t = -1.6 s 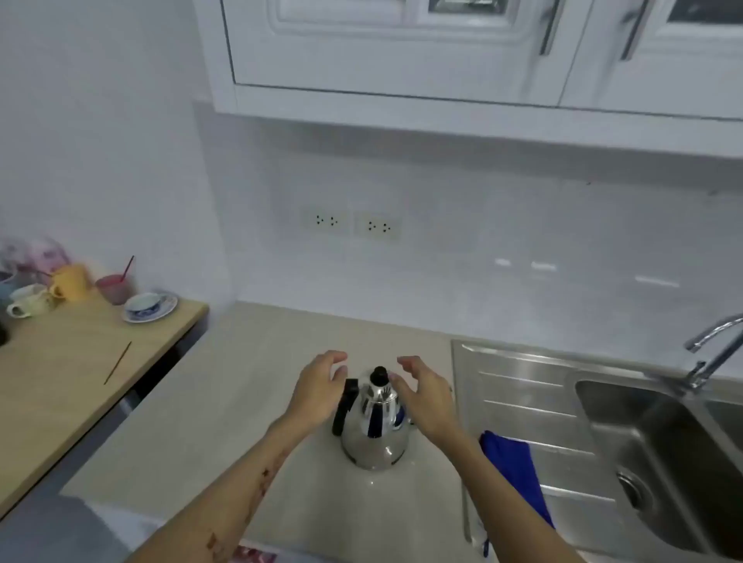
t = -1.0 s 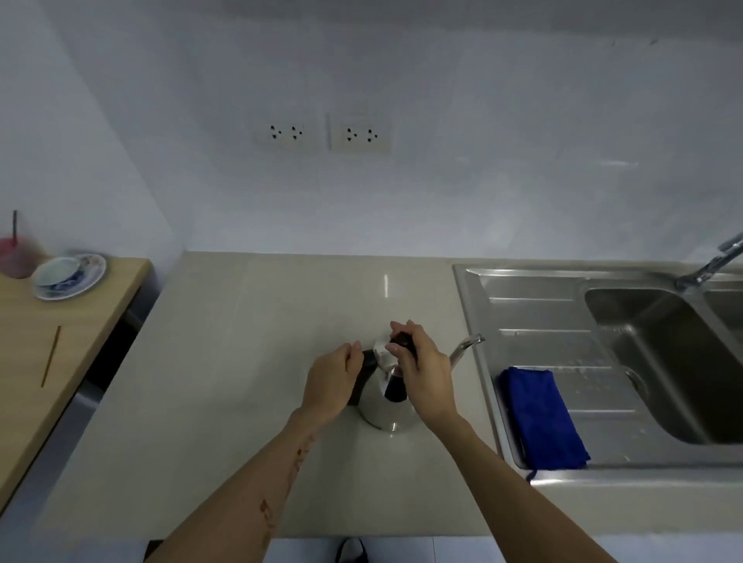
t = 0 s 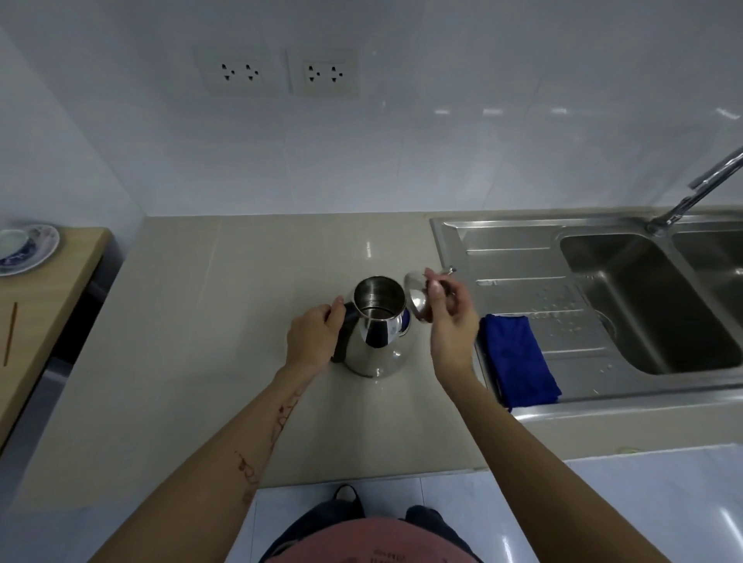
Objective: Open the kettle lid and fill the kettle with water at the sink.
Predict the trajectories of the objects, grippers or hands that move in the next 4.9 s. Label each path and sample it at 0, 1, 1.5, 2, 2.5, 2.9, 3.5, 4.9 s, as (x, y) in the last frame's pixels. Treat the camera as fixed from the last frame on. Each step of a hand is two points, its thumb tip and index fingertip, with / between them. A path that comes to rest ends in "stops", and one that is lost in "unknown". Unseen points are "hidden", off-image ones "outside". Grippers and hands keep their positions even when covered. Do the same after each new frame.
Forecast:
steel gooseneck kettle: (376, 334) (472, 279) (659, 259) (682, 245) (668, 237) (671, 232) (663, 236) (674, 228)
steel kettle lid with black knob: (423, 296) (420, 381) stops
left hand: (338, 296)/(335, 333) (450, 238)/(448, 284) (647, 214)/(637, 259) (671, 205)/(675, 240) (657, 198)/(666, 228) (660, 194)/(671, 224) (650, 198)/(660, 222) (660, 193)/(662, 222)
right hand: (432, 288)/(430, 281) (550, 294)/(553, 286) (721, 244)/(709, 252) (696, 227)/(695, 195) (681, 227)/(692, 187) (662, 216)/(669, 181) (668, 226)/(668, 190) (666, 223)/(667, 189)

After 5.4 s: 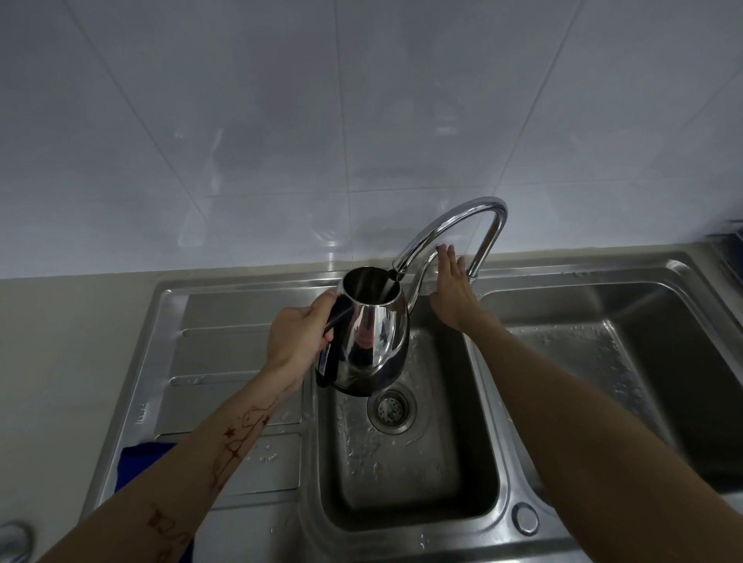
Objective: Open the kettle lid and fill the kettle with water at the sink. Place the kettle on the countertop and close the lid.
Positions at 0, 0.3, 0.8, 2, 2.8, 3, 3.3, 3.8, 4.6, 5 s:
steel gooseneck kettle: (367, 333) (366, 333) (358, 331) (323, 387) (119, 453) outside outside outside outside outside
steel kettle lid with black knob: (12, 542) (12, 542) (12, 542) (12, 542) (12, 542) (12, 542) (12, 542) (12, 542) outside outside
left hand: (336, 287)/(332, 334) (335, 286)/(331, 334) (332, 281)/(324, 321) (289, 334)/(285, 389) outside outside outside outside outside outside
right hand: (440, 297)/(444, 248) (439, 298)/(443, 249) (437, 293)/(442, 245) (421, 328)/(417, 303) (133, 404)/(108, 422) outside outside outside outside outside

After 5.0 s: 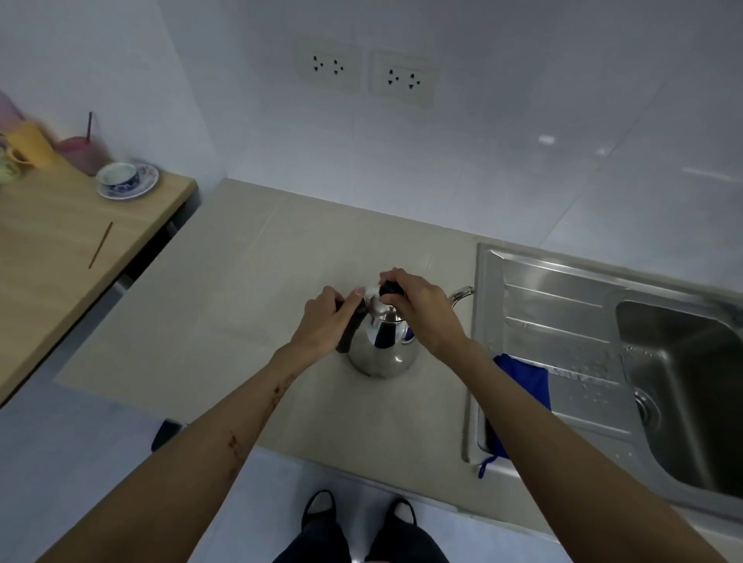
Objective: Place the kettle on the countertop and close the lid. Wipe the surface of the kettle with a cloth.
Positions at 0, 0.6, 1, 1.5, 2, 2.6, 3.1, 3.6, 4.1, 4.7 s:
blue cloth: (524, 387) (524, 387) (524, 387) (524, 387) (524, 387) (522, 396) (406, 289) (388, 313) (404, 315) (434, 289)
left hand: (359, 288)/(345, 314) (372, 295)/(343, 313) (368, 291)/(344, 315) (371, 292)/(343, 313) (381, 333)/(355, 304) (376, 333)/(355, 299) (342, 301)/(341, 304) (348, 300)/(343, 318) (347, 301)/(341, 317) (353, 305)/(355, 314)
right hand: (388, 296)/(385, 282) (391, 293)/(387, 280) (389, 292)/(387, 278) (390, 293)/(390, 281) (465, 373)/(485, 352) (507, 414)/(514, 378) (416, 325)/(410, 285) (408, 300)/(412, 284) (388, 362)/(396, 308) (391, 299)/(373, 276)

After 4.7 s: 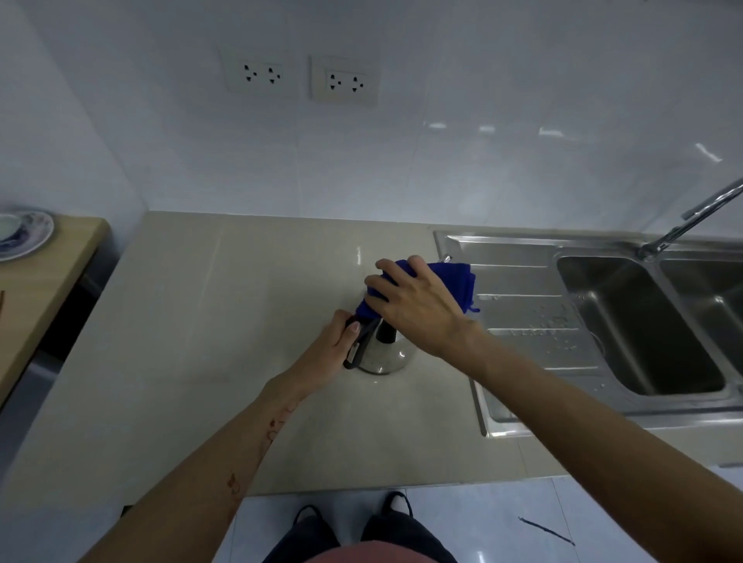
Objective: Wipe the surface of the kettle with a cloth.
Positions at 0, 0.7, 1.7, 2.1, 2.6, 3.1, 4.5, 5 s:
steel gooseneck kettle: (385, 341) (387, 336) (387, 327) (389, 335) (395, 338) (401, 339) (399, 338) (404, 331)
blue cloth: (439, 286) (385, 293) (412, 309) (421, 316) (429, 319) (429, 344) (430, 340) (419, 351)
left hand: (359, 320)/(361, 328) (357, 319)/(363, 323) (380, 339)/(383, 347) (377, 313)/(367, 318) (397, 310)/(392, 286) (404, 312)/(396, 291) (403, 316)/(406, 281) (405, 311)/(407, 295)
right hand: (398, 305)/(373, 286) (390, 290)/(355, 288) (430, 299)/(422, 276) (422, 323)/(417, 294) (421, 339)/(428, 317) (417, 370)/(426, 347) (440, 329)/(429, 314) (435, 335)/(423, 334)

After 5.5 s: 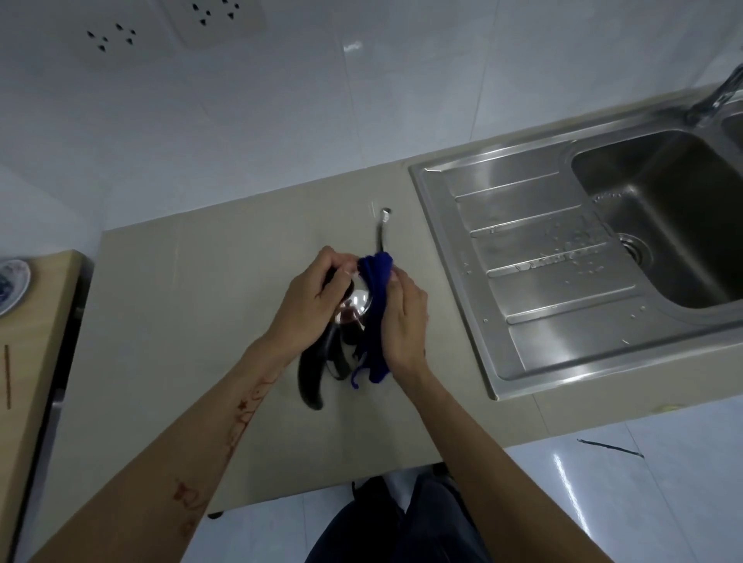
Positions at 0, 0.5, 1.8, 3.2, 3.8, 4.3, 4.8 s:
steel gooseneck kettle: (347, 319) (343, 339) (330, 324) (341, 335) (335, 335) (331, 332) (339, 333)
steel kettle lid with black knob: (348, 291) (344, 303) (327, 294) (323, 298) stops
blue cloth: (374, 311) (366, 313) (365, 320) (382, 319) (423, 255) (392, 304) (381, 349)
left hand: (347, 265)/(354, 275) (349, 271)/(356, 274) (337, 285)/(336, 269) (331, 291)/(326, 270) stops
right hand: (397, 275)/(375, 277) (385, 298)/(379, 275) (382, 304)/(372, 290) (398, 323)/(387, 289) (426, 289)/(393, 273) (403, 293)/(405, 276) (394, 294)/(377, 312)

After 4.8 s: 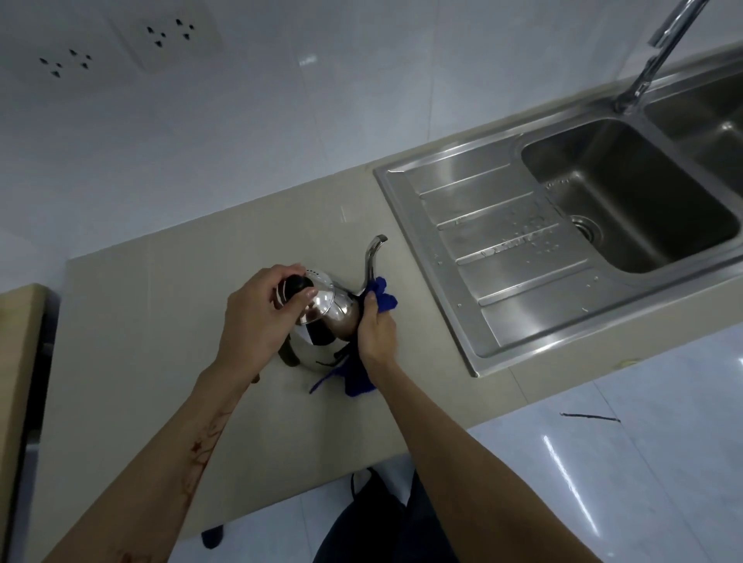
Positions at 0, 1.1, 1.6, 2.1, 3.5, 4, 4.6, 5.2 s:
steel gooseneck kettle: (323, 329) (311, 325) (329, 337) (325, 338) (326, 322) (327, 323) (337, 323) (323, 328)
steel kettle lid with black knob: (302, 297) (303, 298) (309, 299) (304, 300) (303, 292) (305, 293) (318, 294) (311, 308)
blue cloth: (365, 342) (341, 340) (390, 315) (386, 348) (370, 347) (371, 341) (351, 280) (352, 312)
left hand: (310, 291)/(305, 271) (312, 293)/(307, 271) (323, 309)/(316, 271) (319, 306)/(313, 273) (312, 304)/(304, 266) (311, 307)/(305, 270) (328, 310)/(340, 276) (313, 327)/(317, 293)
right hand: (372, 289)/(357, 309) (352, 317)/(353, 305) (386, 309)/(375, 278) (373, 314)/(372, 336) (364, 327)/(359, 313) (372, 329)/(372, 326) (355, 277)/(355, 253) (359, 296)/(349, 291)

